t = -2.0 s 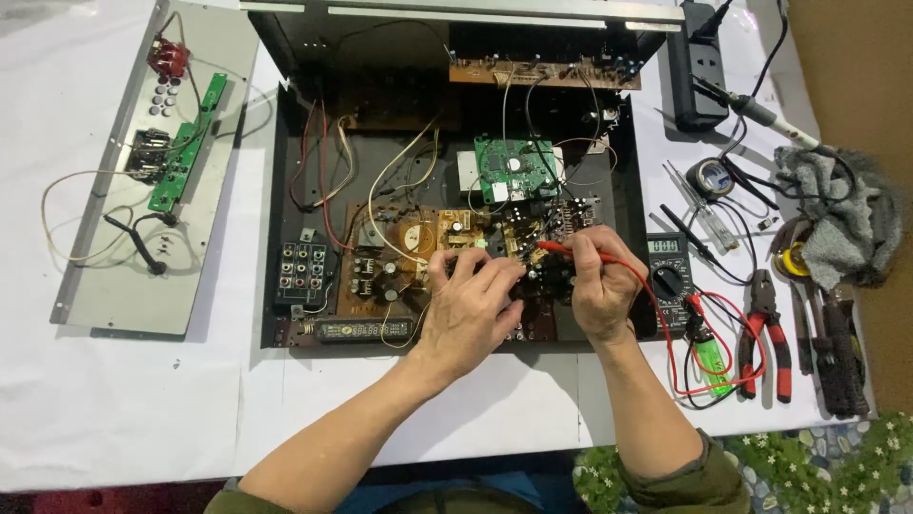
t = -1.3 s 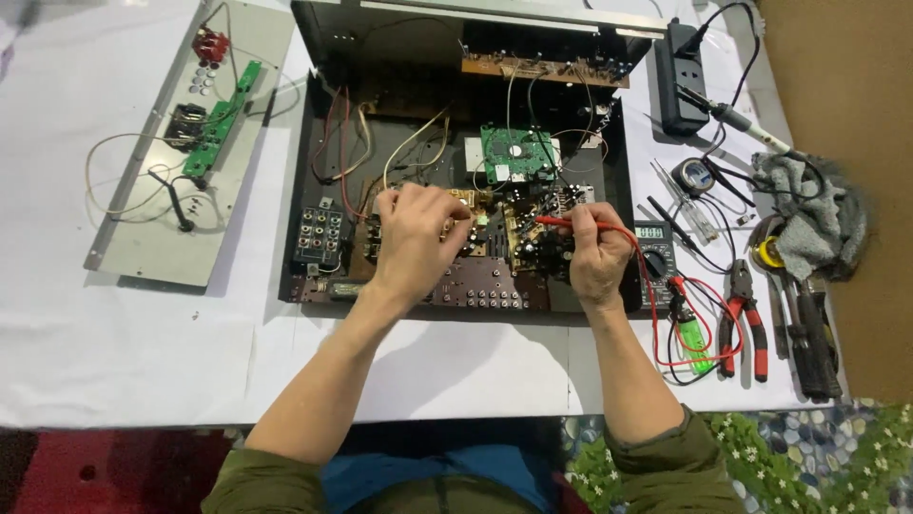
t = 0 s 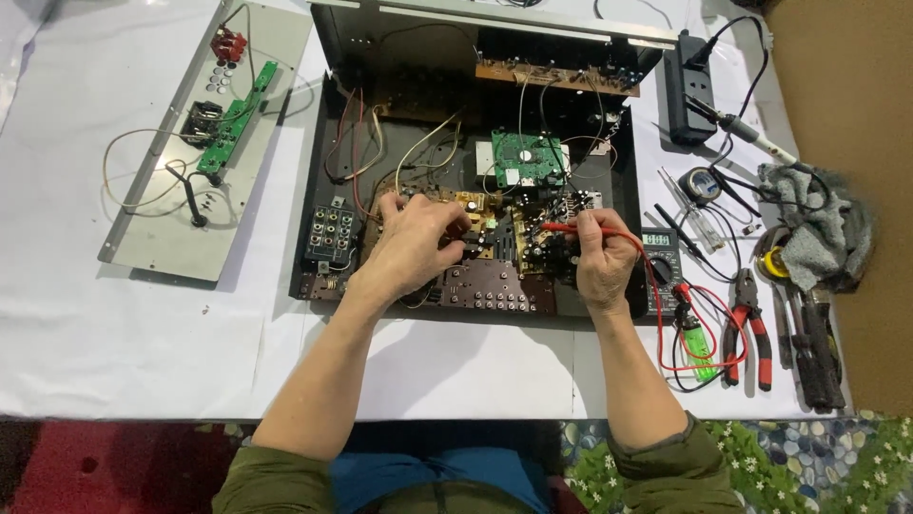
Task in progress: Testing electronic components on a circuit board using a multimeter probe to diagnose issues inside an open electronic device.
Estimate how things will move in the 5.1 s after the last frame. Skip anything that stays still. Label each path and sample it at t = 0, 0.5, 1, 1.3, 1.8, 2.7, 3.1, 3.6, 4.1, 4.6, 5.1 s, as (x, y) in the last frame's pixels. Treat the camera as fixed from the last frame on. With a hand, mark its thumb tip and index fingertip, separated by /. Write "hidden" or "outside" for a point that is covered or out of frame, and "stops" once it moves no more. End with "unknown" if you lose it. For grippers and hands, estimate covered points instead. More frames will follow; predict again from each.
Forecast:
red multimeter probe: (576, 228) (574, 232) (575, 231) (573, 231) (573, 230) (574, 232) (573, 230) (574, 231) (570, 234) (565, 236) (631, 208)
right hand: (584, 210)/(567, 226) (583, 211)/(566, 229) (586, 209)/(567, 229) (581, 209)/(564, 227) (582, 209)/(565, 228) (583, 211)/(565, 231) (582, 208)/(565, 228) (587, 209)/(567, 229) (576, 214)/(561, 235) (561, 216)/(557, 234) (640, 196)/(628, 207)

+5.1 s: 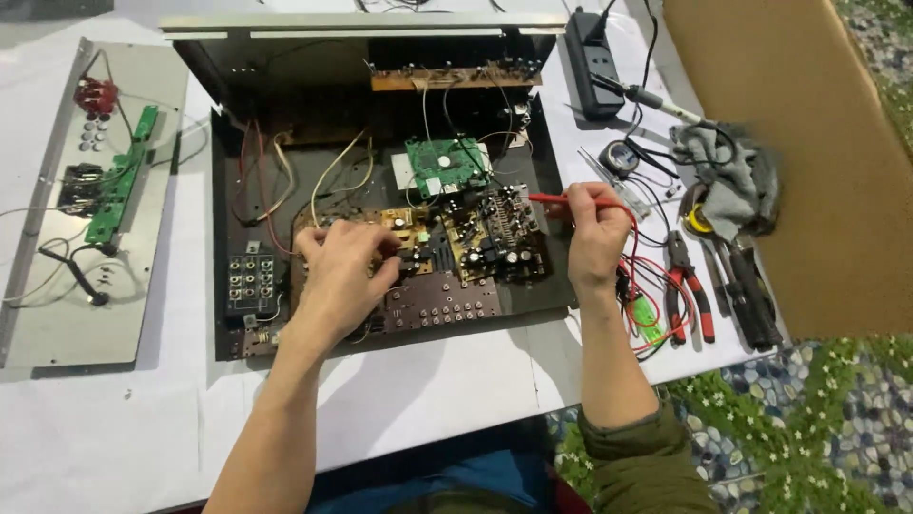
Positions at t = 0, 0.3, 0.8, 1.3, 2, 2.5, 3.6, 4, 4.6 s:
red multimeter probe: (564, 200) (524, 189) (495, 195) (487, 195) (464, 184) stops
thin white wire: (427, 133) (427, 133) (427, 133) (427, 133) (407, 130) (409, 132) (406, 121) stops
left hand: (395, 265)/(397, 250) (418, 243)/(417, 228) (444, 225)/(432, 184) (438, 214)/(431, 204) (410, 199)/(410, 181) (406, 198)/(417, 177) (402, 196)/(410, 179) stops
right hand: (570, 187)/(560, 199) (519, 188)/(517, 185) (488, 186)/(482, 188) (480, 186)/(475, 190) (456, 177)/(450, 180) (443, 178)/(433, 171) (450, 178)/(444, 175) stops

